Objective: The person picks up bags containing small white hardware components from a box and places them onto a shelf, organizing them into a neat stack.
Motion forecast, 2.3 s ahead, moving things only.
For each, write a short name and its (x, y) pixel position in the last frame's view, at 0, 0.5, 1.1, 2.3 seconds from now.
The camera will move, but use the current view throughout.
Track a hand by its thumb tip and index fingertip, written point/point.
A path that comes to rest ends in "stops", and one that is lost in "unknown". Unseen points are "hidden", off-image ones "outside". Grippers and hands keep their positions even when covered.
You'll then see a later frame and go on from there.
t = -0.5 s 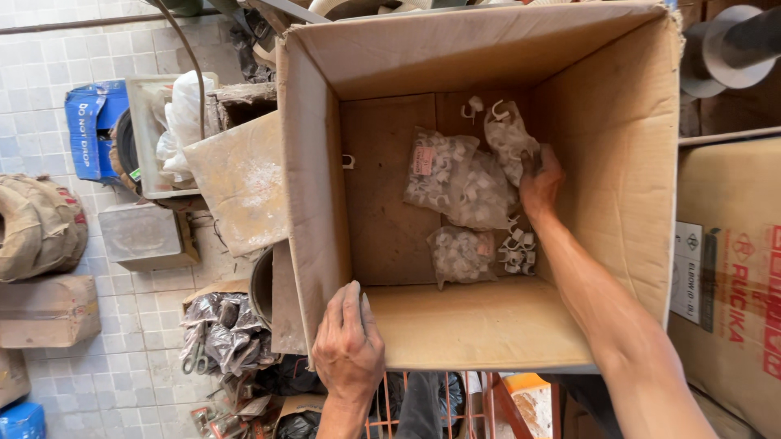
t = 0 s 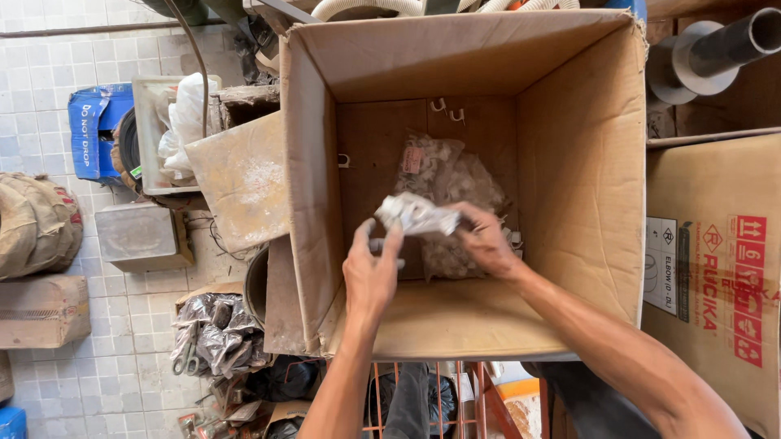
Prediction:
small plastic bag of white clips: (417, 216) (376, 218) (388, 213) (409, 202)
left hand: (399, 240)/(379, 233) (368, 229)/(372, 219) (371, 211)/(373, 202) (391, 211)/(387, 193)
right hand: (444, 231)/(440, 219) (462, 162)/(454, 135) (466, 126)/(466, 123) (486, 173)/(485, 154)

